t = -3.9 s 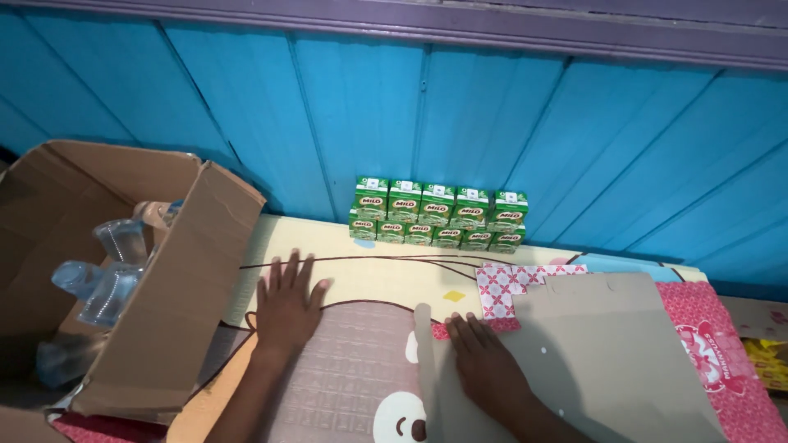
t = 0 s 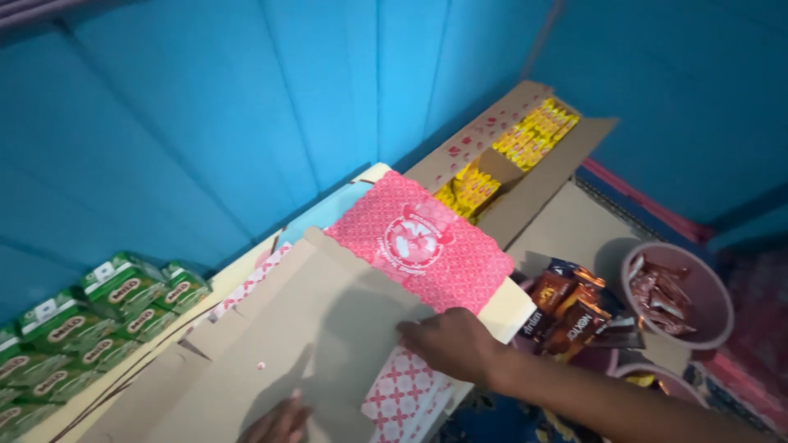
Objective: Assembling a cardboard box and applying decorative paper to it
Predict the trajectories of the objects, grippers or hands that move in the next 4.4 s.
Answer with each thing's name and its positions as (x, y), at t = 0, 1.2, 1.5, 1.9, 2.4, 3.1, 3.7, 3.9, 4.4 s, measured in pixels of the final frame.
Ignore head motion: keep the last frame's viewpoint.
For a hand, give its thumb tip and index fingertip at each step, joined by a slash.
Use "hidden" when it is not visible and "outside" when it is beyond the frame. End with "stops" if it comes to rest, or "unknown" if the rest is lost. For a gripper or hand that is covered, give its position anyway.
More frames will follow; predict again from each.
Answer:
left hand: (307, 425)/(310, 408) (368, 354)/(347, 304) (389, 380)/(352, 309) (385, 381)/(350, 309) (382, 378)/(351, 308) (380, 374)/(351, 307) (374, 363)/(352, 304) stops
right hand: (410, 343)/(408, 329) (404, 384)/(396, 379) (393, 371)/(393, 365) (401, 347)/(395, 341) (415, 322)/(403, 320) (437, 333)/(431, 316) (424, 344)/(419, 329) (422, 347)/(418, 333) (412, 357)/(413, 344)

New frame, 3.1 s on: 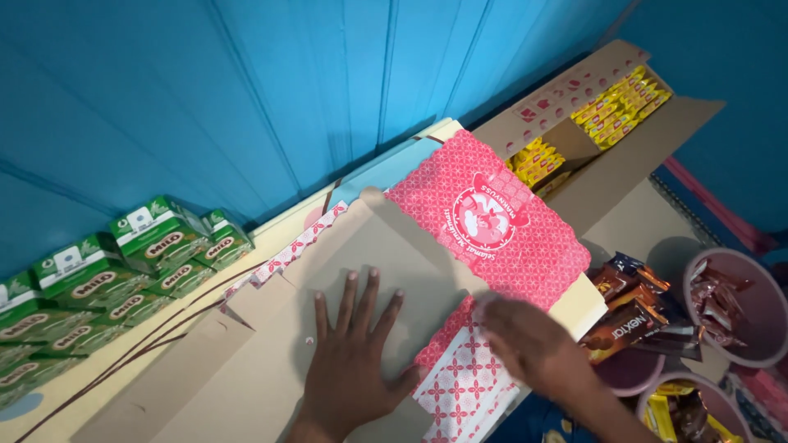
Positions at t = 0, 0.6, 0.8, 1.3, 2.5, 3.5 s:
flat cardboard box blank with pink patterned flap: (303, 356) (304, 354) (304, 356) (304, 355) (304, 359) (315, 405)
left hand: (419, 370)/(398, 295) (416, 359)/(400, 292) (416, 357)/(400, 293) (416, 355)/(401, 293) (416, 353)/(400, 292) outside/(311, 423)
right hand: (488, 336)/(484, 318) (471, 346)/(467, 328) (469, 349)/(466, 332) (459, 359)/(461, 345) (432, 397)/(426, 380) outside/(371, 438)

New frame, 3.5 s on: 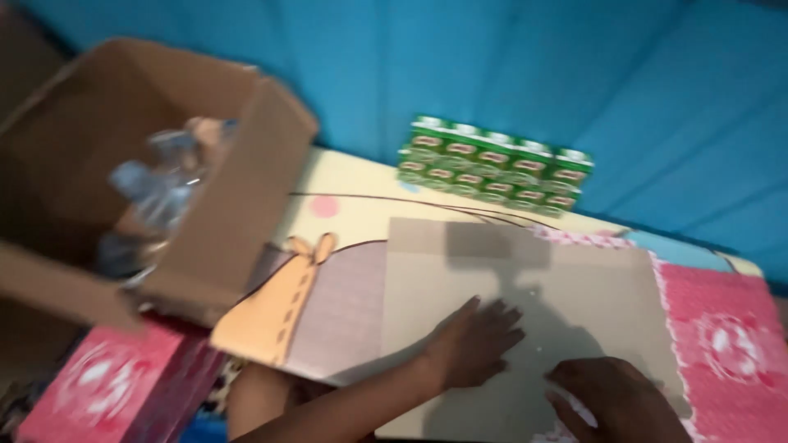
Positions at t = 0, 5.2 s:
flat cardboard box blank with pink patterned flap: (529, 322) (469, 295)
left hand: (500, 368)/(517, 331) outside

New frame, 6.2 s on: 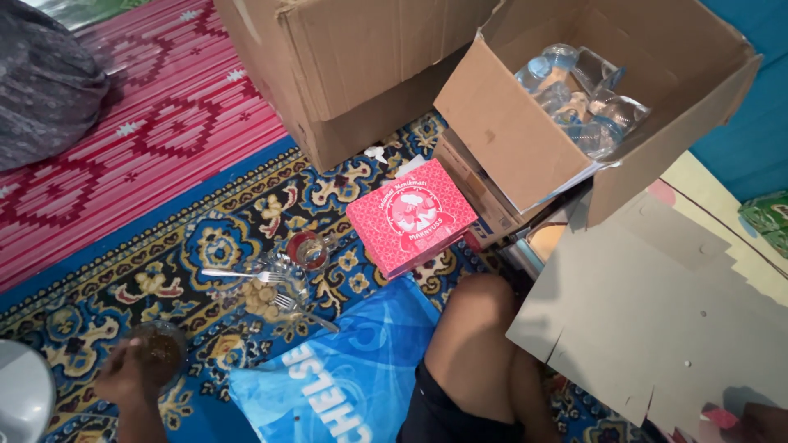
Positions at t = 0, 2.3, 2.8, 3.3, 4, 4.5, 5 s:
flat cardboard box blank with pink patterned flap: (680, 330) (678, 320) (719, 341) (775, 359) outside stops
glass of brown drink: (155, 349) hidden hidden hidden (200, 361) (200, 361) hidden
crumpled white tissue: hidden hidden hidden hidden (444, 354) (519, 396) (601, 441)
left hand: (131, 340)/(128, 343) (632, 341)/(699, 366) unknown

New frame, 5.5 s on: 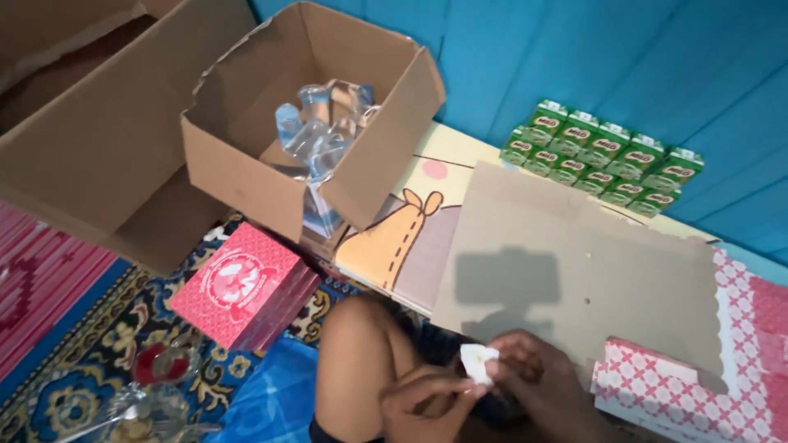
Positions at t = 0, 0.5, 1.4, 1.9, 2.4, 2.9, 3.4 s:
crumpled white tissue: (478, 363) (462, 343) (482, 337) (495, 325) (475, 330) (475, 338) (471, 341)
left hand: (478, 391)/(471, 385) (444, 357)/(443, 342) (444, 348)/(446, 318) (483, 368)/(489, 353) (445, 348)/(446, 327) (408, 326)/(428, 333) (465, 340)/(454, 337)
right hand: (494, 371)/(488, 358) (476, 344)/(469, 332) (501, 321)/(479, 330) (503, 338)/(491, 323) (495, 338)/(480, 329) (494, 351)/(481, 334) (467, 362)/(455, 338)

